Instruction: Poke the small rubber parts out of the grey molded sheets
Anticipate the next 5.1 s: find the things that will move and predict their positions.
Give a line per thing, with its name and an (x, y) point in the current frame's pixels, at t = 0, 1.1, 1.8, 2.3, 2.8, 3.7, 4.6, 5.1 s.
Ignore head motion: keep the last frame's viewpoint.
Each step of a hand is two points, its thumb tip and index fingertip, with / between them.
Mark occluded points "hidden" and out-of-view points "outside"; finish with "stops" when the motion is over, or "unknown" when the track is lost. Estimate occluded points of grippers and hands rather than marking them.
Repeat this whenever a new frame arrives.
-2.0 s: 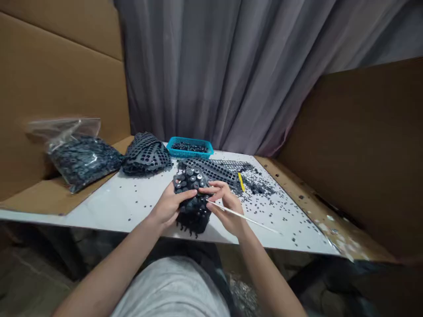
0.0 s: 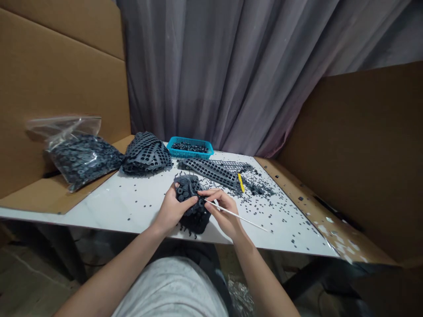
grey molded rubber sheet with round studs: (192, 204) (193, 203) (190, 130) (192, 123) (190, 125) (189, 130) (189, 131) (187, 136)
long thin white poking tool: (237, 216) (237, 210) (227, 128) (221, 121) (216, 123) (214, 125) (213, 126) (210, 125)
left hand: (197, 194)/(190, 182) (197, 187)/(191, 175) (195, 126)/(193, 124) (197, 115)/(195, 116) (195, 122)/(193, 123) (194, 125)/(193, 125) (193, 128)/(193, 126) (189, 126)/(192, 126)
right hand: (206, 202)/(207, 203) (206, 192)/(206, 194) (206, 123)/(206, 124) (203, 119)/(204, 119) (200, 124)/(200, 123) (199, 126)/(200, 127) (199, 125)/(200, 127) (202, 123)/(202, 128)

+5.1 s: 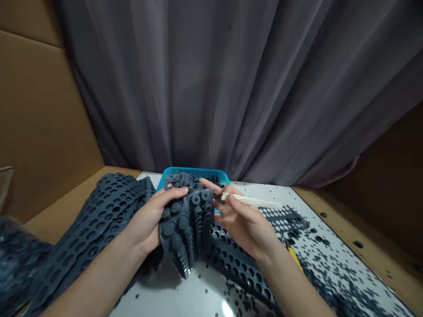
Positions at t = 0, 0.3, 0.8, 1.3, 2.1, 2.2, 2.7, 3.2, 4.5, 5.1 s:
grey molded rubber sheet with round studs: (188, 222) (184, 216) (185, 215) (190, 218) (190, 217) (189, 218) (190, 218) (189, 218) (188, 212) (191, 212)
long thin white poking tool: (251, 201) (258, 212) (280, 226) (281, 241) (285, 250) (286, 249) (286, 250) (274, 231) (266, 258) (280, 219)
left hand: (191, 191)/(197, 183) (186, 187)/(192, 184) (189, 188)/(189, 175) (199, 200)/(199, 186) (203, 205)/(200, 184) (203, 206)/(200, 184) (203, 207)/(202, 182) (203, 201)/(199, 183) (203, 195)/(187, 173) (200, 195)/(194, 179)
right hand: (225, 193)/(226, 203) (217, 202)/(218, 208) (214, 208)/(217, 218) (217, 220)/(219, 222) (215, 228)/(218, 226) (215, 226)/(217, 224) (216, 224)/(218, 225) (217, 217)/(218, 219) (215, 217)/(215, 220) (233, 189)/(233, 193)

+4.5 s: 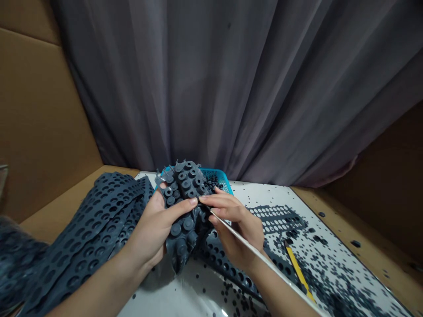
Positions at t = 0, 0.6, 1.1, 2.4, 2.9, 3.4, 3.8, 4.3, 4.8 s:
grey molded rubber sheet with round studs: (186, 213) (189, 212) (183, 213) (193, 216) (194, 229) (193, 228) (192, 228) (192, 228) (198, 231)
long thin white poking tool: (264, 260) (278, 220) (244, 205) (304, 215) (318, 261) (313, 269) (297, 271) (279, 267) (308, 250)
left hand: (201, 196)/(186, 173) (198, 196)/(192, 179) (182, 185)/(186, 182) (200, 194)/(197, 194) (206, 206)/(198, 202) (207, 207)/(202, 206) (207, 205)/(200, 205) (207, 206)/(198, 205) (208, 211)/(204, 199)
right hand: (213, 217)/(213, 221) (232, 190)/(231, 193) (217, 218)/(218, 217) (241, 195)/(242, 200) (223, 220)/(224, 221) (221, 219)/(223, 220) (220, 222)/(220, 222) (220, 219)/(219, 223) (238, 208)/(240, 211)

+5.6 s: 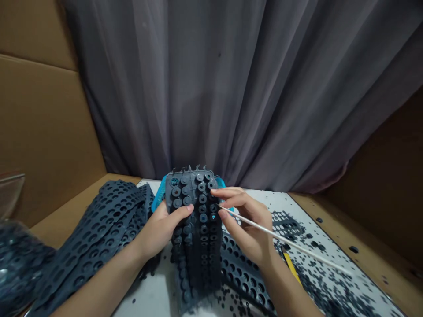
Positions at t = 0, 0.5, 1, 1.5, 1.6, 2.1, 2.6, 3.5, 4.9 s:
grey molded rubber sheet with round studs: (195, 231) (198, 223) (194, 241) (192, 245) stops
long thin white poking tool: (283, 239) (293, 255) (277, 247) (259, 264) (264, 259) (279, 229) (276, 244) (283, 236) (271, 244)
left hand: (192, 201)/(192, 190) (199, 216)/(201, 197) (200, 203)/(200, 204) (199, 203)/(196, 209) (199, 204)/(196, 209) (194, 195)/(194, 193) (201, 202)/(200, 200) (200, 201)/(195, 202) (199, 199)/(194, 198)
right hand: (222, 210)/(221, 210) (224, 212)/(224, 210) (215, 214)/(215, 213) (213, 211)/(206, 212) (216, 205)/(212, 204) (229, 190)/(229, 190) (215, 217)/(215, 216) (228, 202)/(228, 203) (215, 214)/(215, 213)

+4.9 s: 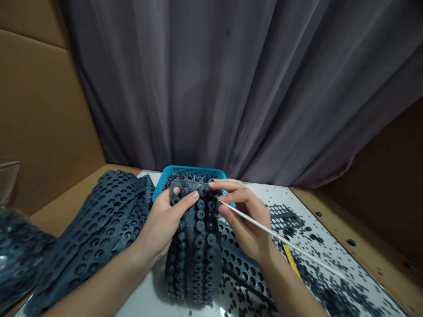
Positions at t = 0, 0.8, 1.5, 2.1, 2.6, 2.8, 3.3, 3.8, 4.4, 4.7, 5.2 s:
grey molded rubber sheet with round studs: (194, 237) (190, 232) (190, 227) (191, 224) (195, 215) (194, 217) (192, 224) (191, 224) (191, 225) (191, 221) (190, 221)
long thin white poking tool: (281, 239) (269, 223) (266, 230) (257, 211) (274, 216) (281, 225) (282, 228) (288, 233) (287, 229) (286, 231) (286, 236)
left hand: (203, 190)/(197, 190) (196, 184)/(191, 186) (194, 184)/(192, 182) (190, 189)/(204, 187) (203, 212)/(203, 185) (205, 209)/(203, 185) (204, 212)/(204, 189) (201, 211)/(201, 186) (201, 208)/(198, 181) (199, 217)/(195, 184) (201, 212)/(195, 183)
right hand: (220, 206)/(221, 205) (208, 212)/(211, 220) (209, 214)/(210, 219) (214, 208)/(214, 207) (220, 198)/(221, 204) (220, 210)/(222, 213) (223, 212)/(223, 216) (221, 228)/(223, 230) (219, 221)/(220, 224) stops

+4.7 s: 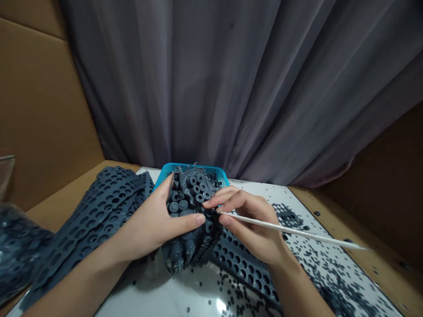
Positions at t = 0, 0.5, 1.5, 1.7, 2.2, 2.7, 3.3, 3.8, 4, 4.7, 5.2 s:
grey molded rubber sheet with round studs: (191, 218) (190, 219) (199, 214) (197, 219) (200, 230) (201, 231) (200, 228) stops
long thin white poking tool: (290, 231) (289, 236) (294, 248) (291, 260) (295, 257) (298, 251) (287, 265) (294, 256) (293, 258) (285, 231) (294, 249)
left hand: (200, 215)/(196, 181) (202, 210)/(196, 181) (210, 202)/(216, 197) (211, 204)/(215, 207) (210, 207)/(206, 221) (211, 207)/(208, 223) (207, 204)/(204, 219) (206, 204)/(203, 219) (206, 205)/(201, 221) (211, 207)/(210, 218) (208, 207)/(202, 222)
right hand: (221, 218)/(221, 220) (220, 219)/(220, 220) (223, 211)/(225, 212) (217, 220)/(218, 222) (219, 220)/(220, 220) (221, 221)/(221, 218) (217, 210)/(216, 213) (219, 221)/(219, 220) (217, 220)/(217, 220) (227, 214)/(226, 213) (223, 209)/(222, 212)

